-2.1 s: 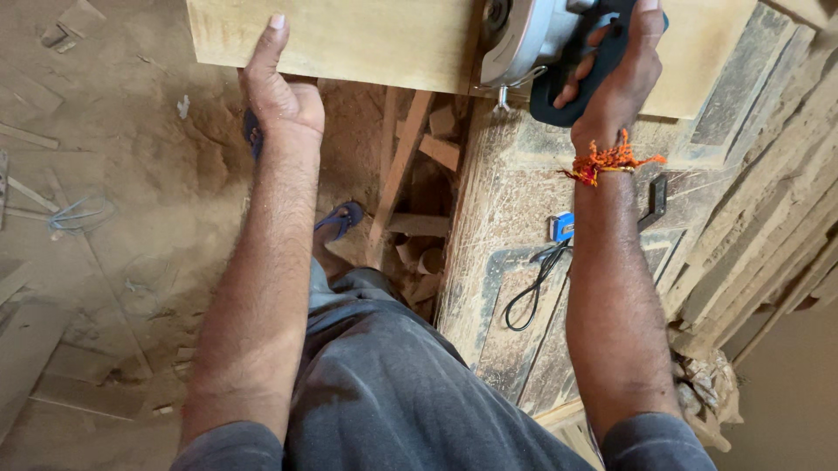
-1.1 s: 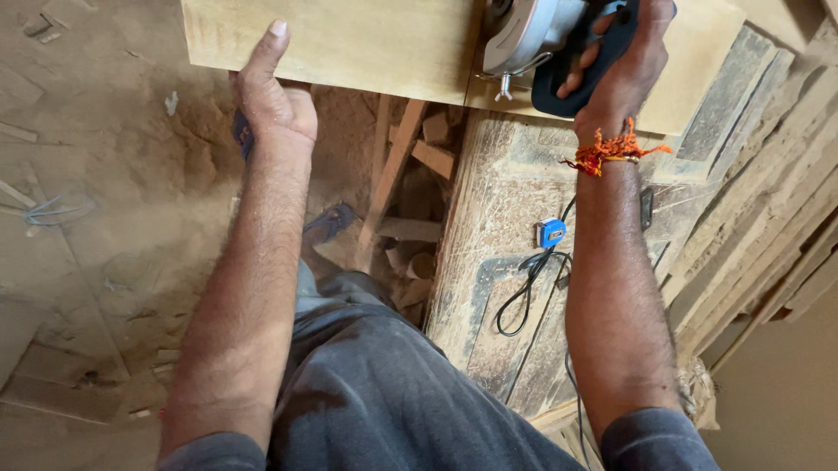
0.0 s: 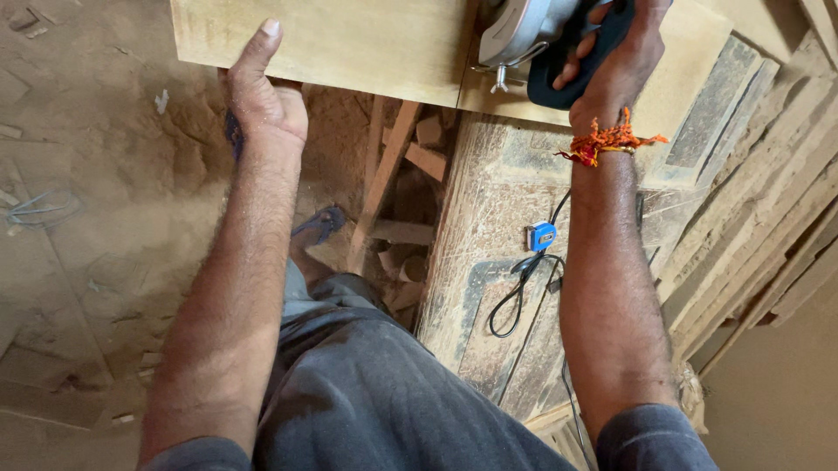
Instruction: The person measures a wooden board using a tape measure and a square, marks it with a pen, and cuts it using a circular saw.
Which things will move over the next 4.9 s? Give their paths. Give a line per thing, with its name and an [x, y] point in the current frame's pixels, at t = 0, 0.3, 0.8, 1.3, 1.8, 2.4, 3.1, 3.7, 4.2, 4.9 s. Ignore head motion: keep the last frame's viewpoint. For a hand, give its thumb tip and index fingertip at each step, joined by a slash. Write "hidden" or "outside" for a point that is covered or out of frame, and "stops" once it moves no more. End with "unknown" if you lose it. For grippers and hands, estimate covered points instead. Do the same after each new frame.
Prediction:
blue circular saw: [550, 31] [549, 27] [553, 21] [559, 14] [563, 7] [563, 1] outside outside [681, 118] [528, 339]
short wooden board: [321, 31] [320, 29] [322, 29] [325, 25] [331, 19] [332, 10] [327, 5] [206, 57] [115, 204] [403, 198]
left hand: [272, 34]/[251, 17] [270, 31]/[254, 16] [272, 35]/[255, 21] [275, 36]/[265, 24] [278, 39]/[263, 35] [273, 39]/[265, 31] [267, 38]/[257, 23] [162, 142]/[140, 106] [116, 301]/[83, 271] [349, 274]/[345, 206]
right hand: outside/[598, 21] outside/[600, 14] outside/[605, 2] outside outside outside outside outside [752, 187]/[725, 178] [534, 391]/[532, 381]

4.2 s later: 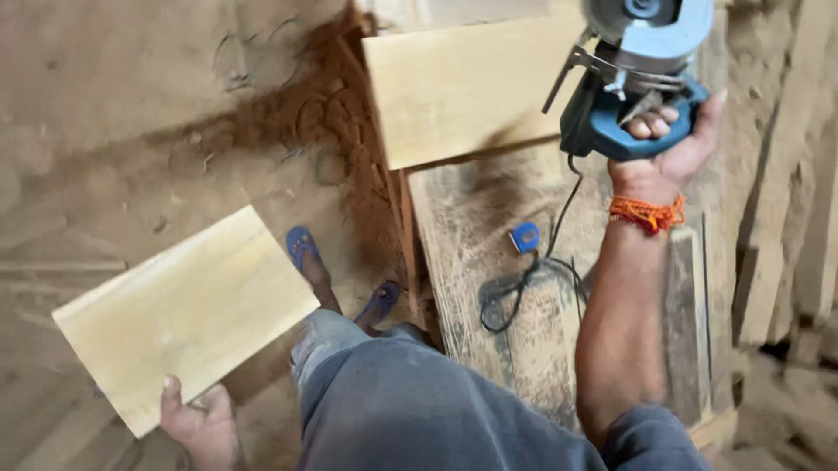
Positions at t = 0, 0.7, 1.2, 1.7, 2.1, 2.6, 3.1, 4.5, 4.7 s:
blue circular saw: [635, 72] [647, 362] [587, 388] [563, 392] [552, 391] [562, 407] stops
short wooden board: [190, 314] [502, 346] [580, 335] [693, 374] [712, 369] [725, 372] [704, 341] [585, 231] [582, 231]
left hand: [197, 379]/[179, 363] [299, 313]/[298, 266] [375, 266]/[370, 228] [463, 265]/[463, 242] [486, 254]/[483, 229] [489, 255]/[485, 224] [521, 257]/[524, 240] [436, 209]/[439, 200] [438, 218]/[433, 202]
right hand: [730, 99]/[686, 106] [679, 427]/[666, 414] [596, 446]/[598, 437] [562, 429]/[572, 431] [551, 436]/[559, 428] [561, 454]/[560, 434] [621, 342]/[620, 325] [495, 301]/[498, 287] [448, 343]/[443, 329]

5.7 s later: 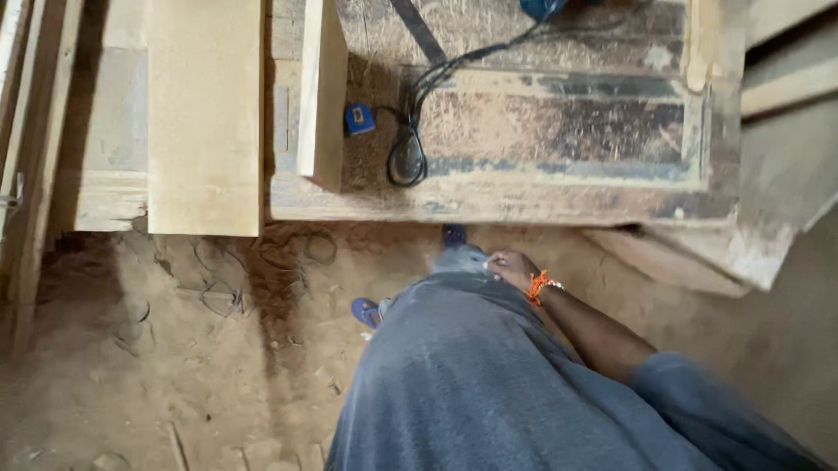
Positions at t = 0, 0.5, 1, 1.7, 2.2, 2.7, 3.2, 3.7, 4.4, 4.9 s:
left hand: [169, 331]/[164, 317] [124, 372]/[120, 359] [151, 362]/[148, 353] [344, 343]/[334, 333] [347, 340]/[339, 331] [341, 344]/[331, 335] [345, 342]/[335, 333] [344, 344]/[334, 335] [348, 337]/[338, 329] [353, 324]/[345, 318]
right hand: [486, 266]/[486, 268] [467, 273]/[470, 273] [476, 291]/[476, 290] [471, 291]/[475, 289] [473, 292]/[476, 290] [473, 291]/[475, 289] [470, 293]/[473, 289] [471, 292]/[473, 288] [471, 282]/[475, 280] [469, 203]/[475, 184]

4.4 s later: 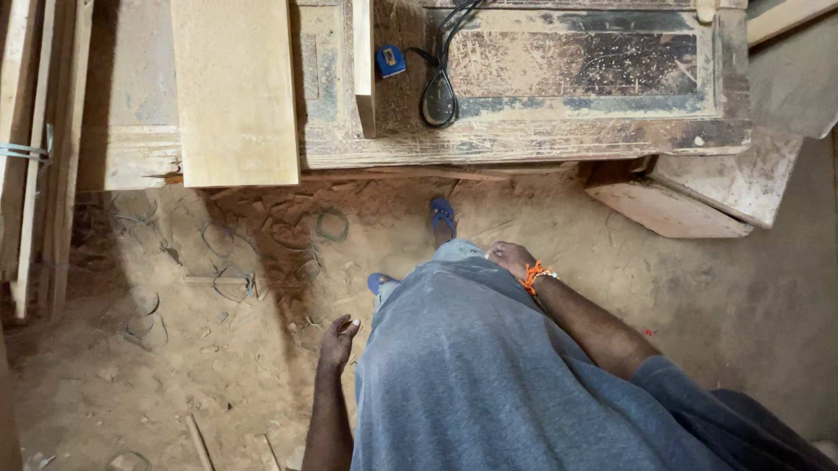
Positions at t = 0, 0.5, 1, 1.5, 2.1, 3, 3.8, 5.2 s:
short wooden board: [364, 46] [364, 46] [364, 46] [365, 32] [366, 35] [364, 52] [311, 117] [288, 159]
blue tape measure: [390, 60] [390, 60] [407, 68] [440, 82] [451, 87] [485, 89] stops
left hand: [361, 317]/[351, 311] [366, 304]/[357, 300] [359, 164]/[334, 155] [385, 105]/[341, 81] [378, 111]/[348, 97] [387, 158]/[353, 152] [305, 197]/[301, 196] [300, 227]/[290, 231]
right hand: [482, 256]/[486, 254] [474, 172]/[480, 152] [420, 126]/[407, 98] [454, 129]/[444, 97] [462, 132]/[449, 100] [468, 93]/[471, 35] [327, 49]/[326, 21] [294, 89]/[278, 54]

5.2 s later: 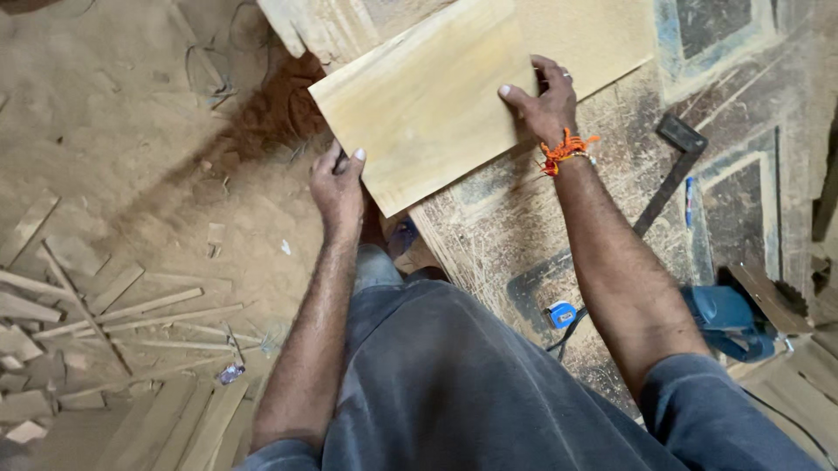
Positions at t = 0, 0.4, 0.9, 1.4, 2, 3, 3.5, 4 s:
short wooden board: [426, 102] [419, 94] [411, 95] [430, 85] [435, 88] [426, 74] stops
left hand: [361, 155]/[343, 137] [362, 151]/[340, 134] [348, 151]/[328, 133] [360, 167]/[349, 154] [394, 208]/[382, 196] [390, 199]/[375, 192] [395, 202]/[376, 193] [385, 203]/[370, 194]
right hand: [507, 91]/[535, 60] [513, 87]/[528, 64] [511, 102]/[526, 78] [520, 109]/[536, 88] [535, 109]/[548, 86] [528, 85]/[531, 67] [533, 78]/[538, 54] [537, 78]/[542, 52]

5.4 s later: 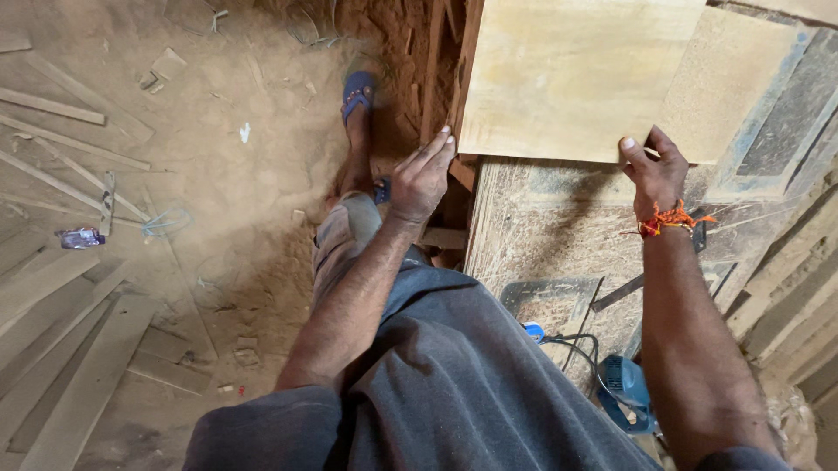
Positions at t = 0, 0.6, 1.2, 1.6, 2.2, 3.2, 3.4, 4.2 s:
short wooden board: [576, 72] [565, 77] [549, 78] [526, 82] [539, 83] [594, 135] [590, 133] [571, 104]
long wooden board: [723, 85] [723, 85] [694, 98] [664, 120] [662, 145] [664, 163] stops
blue pen: [632, 294] [632, 294] [632, 294] [632, 294] [632, 294] [600, 299] [613, 301] [705, 114]
left hand: [446, 150]/[451, 140] [461, 143]/[446, 117] [445, 129]/[434, 114] [457, 122]/[438, 101] [446, 114]/[435, 92] [579, 202]/[602, 116] [573, 199]/[599, 114] [593, 120]/[607, 38]
right hand: [625, 140]/[639, 123] [614, 145]/[621, 133] [600, 145]/[613, 129] [583, 152]/[597, 142] [585, 183]/[586, 174] [603, 317]/[604, 312] [608, 318]/[610, 318] [686, 106]/[693, 99]

